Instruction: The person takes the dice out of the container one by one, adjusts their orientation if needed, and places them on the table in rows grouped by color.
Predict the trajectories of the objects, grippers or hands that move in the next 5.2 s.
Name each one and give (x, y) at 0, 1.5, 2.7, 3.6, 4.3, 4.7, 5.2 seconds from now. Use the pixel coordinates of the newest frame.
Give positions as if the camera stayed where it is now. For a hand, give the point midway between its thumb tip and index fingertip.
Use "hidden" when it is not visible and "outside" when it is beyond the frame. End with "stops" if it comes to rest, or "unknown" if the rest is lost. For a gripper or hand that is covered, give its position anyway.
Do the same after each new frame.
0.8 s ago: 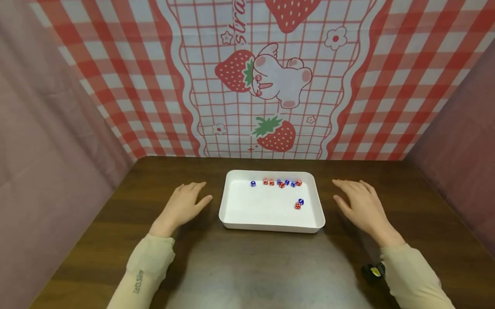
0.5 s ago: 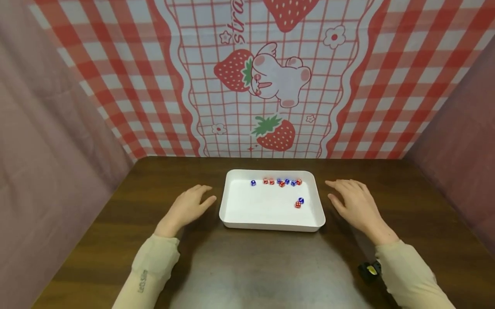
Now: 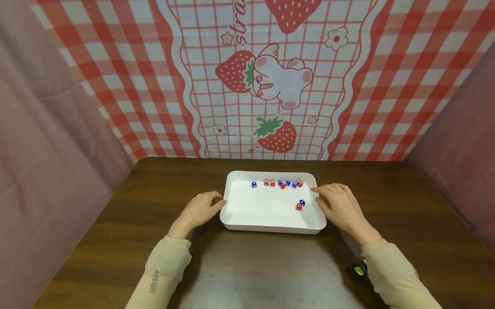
red die: (299, 207) (301, 209) (293, 208) (271, 220) (256, 231) (245, 237) (233, 246)
right hand: (318, 194) (304, 207) (297, 210) (277, 219) (261, 231) (250, 236) (239, 245)

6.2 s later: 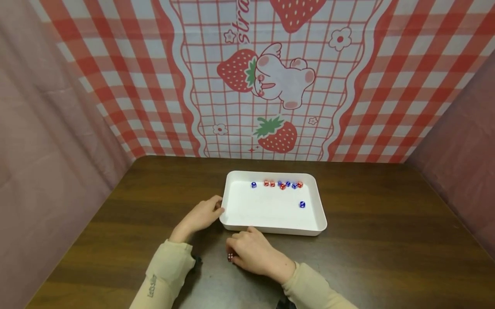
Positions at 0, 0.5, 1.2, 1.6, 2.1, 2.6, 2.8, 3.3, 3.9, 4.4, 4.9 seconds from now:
right hand: (236, 255) (235, 255) (239, 249) (246, 236) (258, 221) (276, 209) (282, 206) (292, 198) (302, 186) stops

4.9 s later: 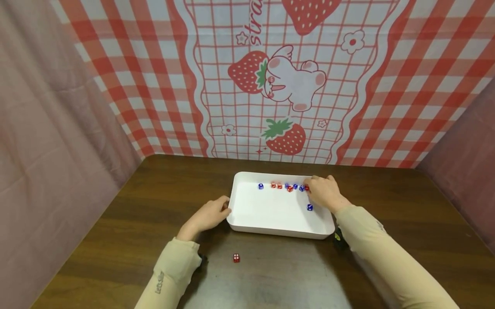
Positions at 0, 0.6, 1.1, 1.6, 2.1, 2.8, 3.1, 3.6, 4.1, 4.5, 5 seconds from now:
red die: (307, 188) (307, 187) (308, 189) (309, 189) (307, 190) (300, 193) (295, 195) (288, 203) (281, 213) (273, 222) (259, 238)
right hand: (309, 187) (312, 188) (313, 191) (312, 190) (310, 191) (301, 195) (297, 197) (290, 203) (283, 212) (274, 220) (261, 236)

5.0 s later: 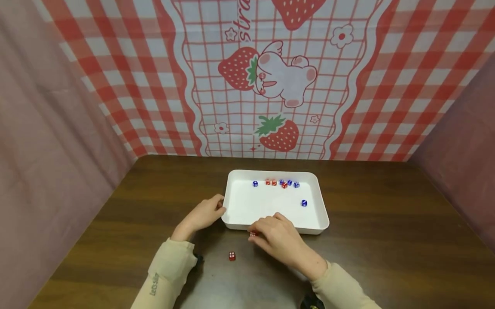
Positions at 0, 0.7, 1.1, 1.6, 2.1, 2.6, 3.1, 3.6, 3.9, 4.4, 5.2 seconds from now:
red die: (253, 235) (247, 247) (247, 249) (245, 254) stops
right hand: (255, 233) (250, 248) (249, 249) (246, 252) (247, 253) (247, 253) (254, 237) (269, 220) (278, 211) (291, 191) (291, 182)

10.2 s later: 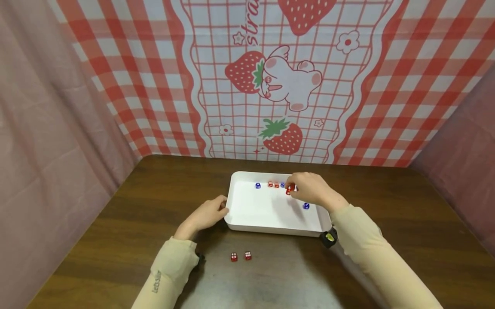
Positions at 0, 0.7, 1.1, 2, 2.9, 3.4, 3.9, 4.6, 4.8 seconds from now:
red die: (289, 191) (286, 198) (284, 202) (279, 212) (271, 226) (267, 236) (263, 247) (262, 252) (262, 254)
right hand: (292, 191) (290, 199) (286, 202) (283, 212) (274, 226) (270, 237) (266, 247) (264, 253) (265, 254)

